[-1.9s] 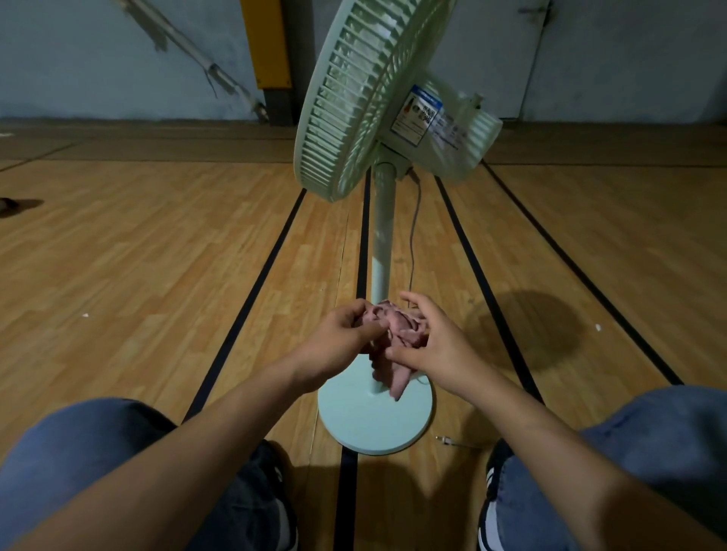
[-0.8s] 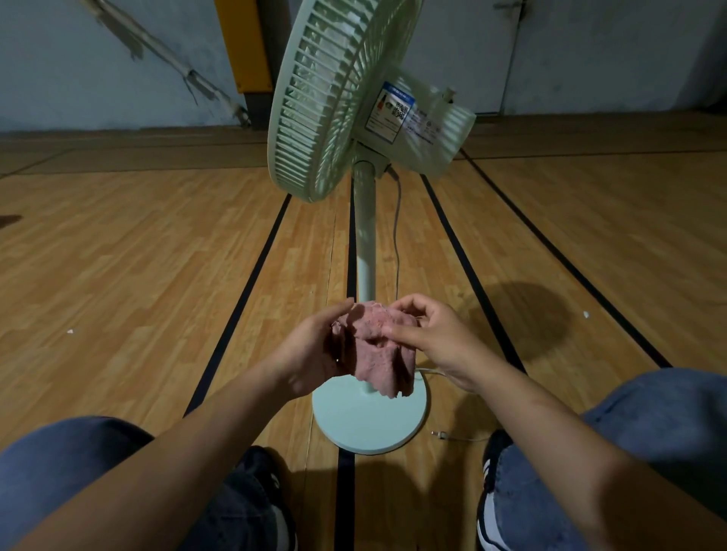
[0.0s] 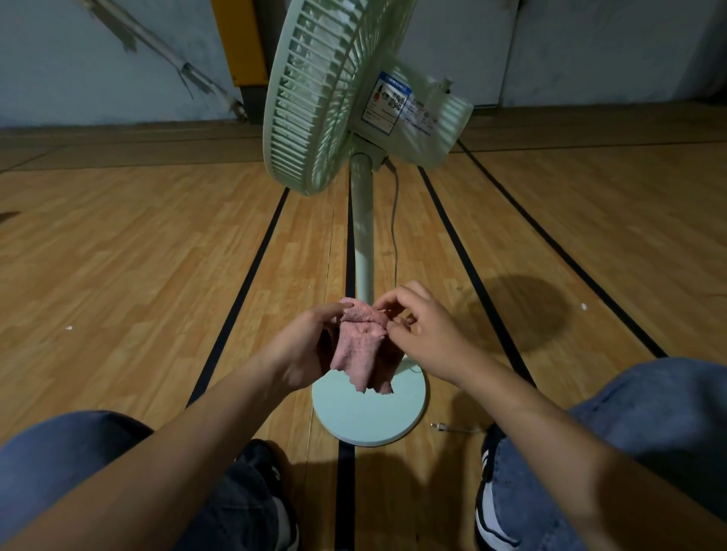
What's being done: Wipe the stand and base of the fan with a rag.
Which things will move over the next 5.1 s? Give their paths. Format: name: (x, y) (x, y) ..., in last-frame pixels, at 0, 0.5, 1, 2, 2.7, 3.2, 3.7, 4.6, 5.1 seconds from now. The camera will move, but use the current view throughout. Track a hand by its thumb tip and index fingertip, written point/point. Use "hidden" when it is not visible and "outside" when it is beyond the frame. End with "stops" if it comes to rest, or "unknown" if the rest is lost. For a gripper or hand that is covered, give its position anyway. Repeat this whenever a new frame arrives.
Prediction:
pink rag: (366, 344) (386, 343) (398, 359) (366, 352) (359, 309) (358, 314) (371, 314) (383, 377) (394, 363)
left hand: (356, 309)/(373, 318) (360, 320)/(372, 325) (358, 330)/(365, 329) (324, 273)/(329, 281) (282, 260)/(290, 266) (280, 257)/(289, 261) (287, 274)/(290, 280) (363, 339)/(387, 334) (363, 341)/(376, 311)
right hand: (384, 323)/(373, 314) (406, 287)/(397, 295) (397, 296)/(396, 310) (399, 373)/(393, 365) (430, 310)/(434, 311) (430, 317)/(432, 312) (447, 284)/(444, 288) (393, 313)/(379, 329) (393, 330)/(380, 337)

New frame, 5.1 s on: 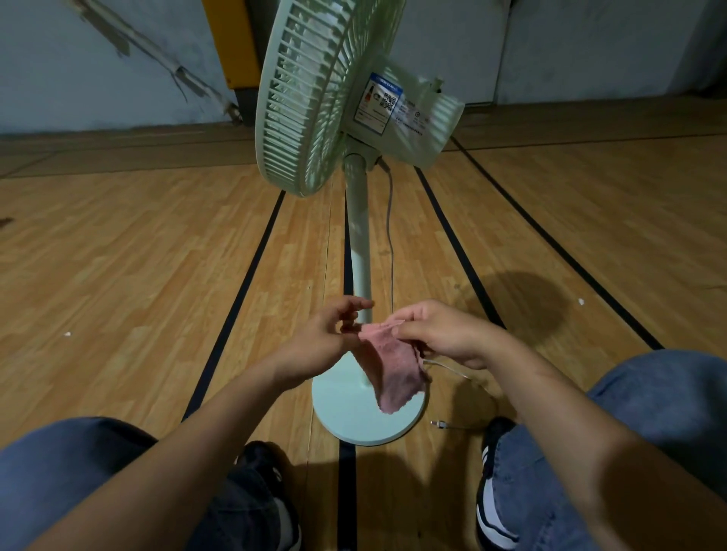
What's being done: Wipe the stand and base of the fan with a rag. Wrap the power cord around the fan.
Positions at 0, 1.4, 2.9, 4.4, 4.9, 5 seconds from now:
pink rag: (391, 361) (384, 331) (712, 367) outside hidden hidden
left hand: (360, 340)/(372, 310) (393, 344)/(389, 336) (619, 301)/(613, 301) (612, 341)/(606, 345) (409, 242)/(409, 248) (379, 235)/(376, 241)
right hand: (389, 329)/(377, 336) (399, 291)/(386, 295) outside/(716, 360) (684, 491)/(689, 496) (546, 260)/(542, 260) (511, 232)/(508, 235)

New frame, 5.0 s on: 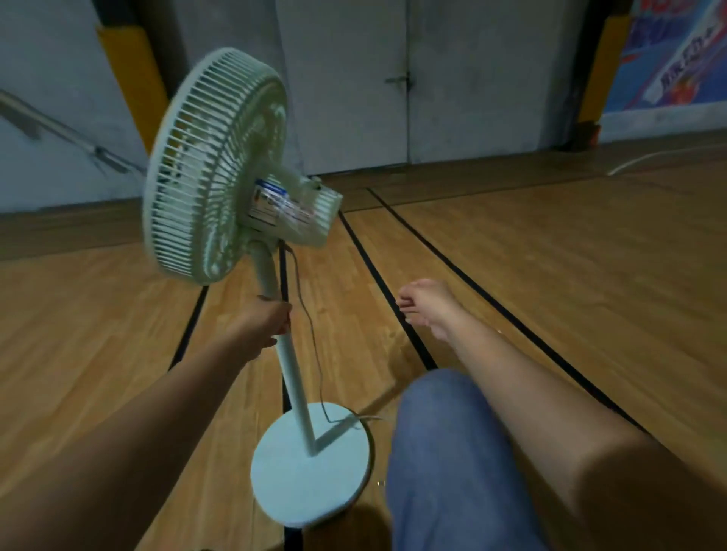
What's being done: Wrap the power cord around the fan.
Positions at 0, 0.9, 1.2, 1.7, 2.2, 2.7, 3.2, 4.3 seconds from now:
gray power cord: (318, 358) (318, 358) (318, 358) (318, 358) (346, 390) (325, 282) (384, 270) (302, 284)
left hand: (288, 308)/(286, 314) (278, 271)/(261, 270) (275, 273)/(269, 276) (274, 277)/(275, 275) (294, 303)/(300, 320) (197, 267)/(219, 258) (205, 260)/(230, 245) (209, 273)/(214, 278)
right hand: (400, 292)/(401, 294) (274, 325)/(272, 316) (268, 325)/(277, 319) (283, 317)/(281, 316) (297, 347)/(300, 355) (342, 283)/(343, 294) (324, 209)/(318, 226) (322, 282)/(321, 288)

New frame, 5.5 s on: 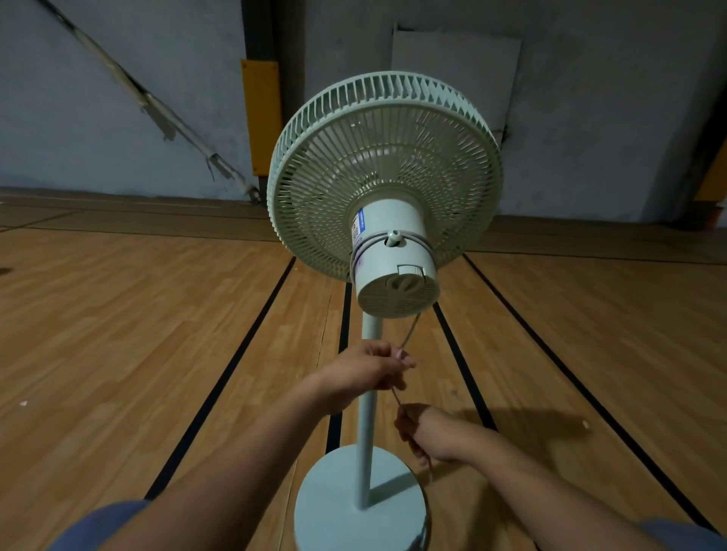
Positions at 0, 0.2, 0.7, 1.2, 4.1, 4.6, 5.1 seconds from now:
pale green pedestal fan: (376, 273) (376, 273) (376, 273) (376, 273) (381, 283) (362, 287) (374, 294)
gray power cord: (396, 395) (397, 386) (378, 280) (410, 230) hidden hidden hidden
left hand: (404, 364)/(408, 367) (370, 337)/(370, 344) (308, 278)/(333, 271) (318, 282)/(346, 269) unknown
right hand: (400, 418)/(398, 430) (416, 411)/(422, 427) (422, 278)/(416, 283) (438, 276)/(428, 287) (361, 385)/(373, 363) (362, 379)/(365, 357) (368, 391)/(376, 370)

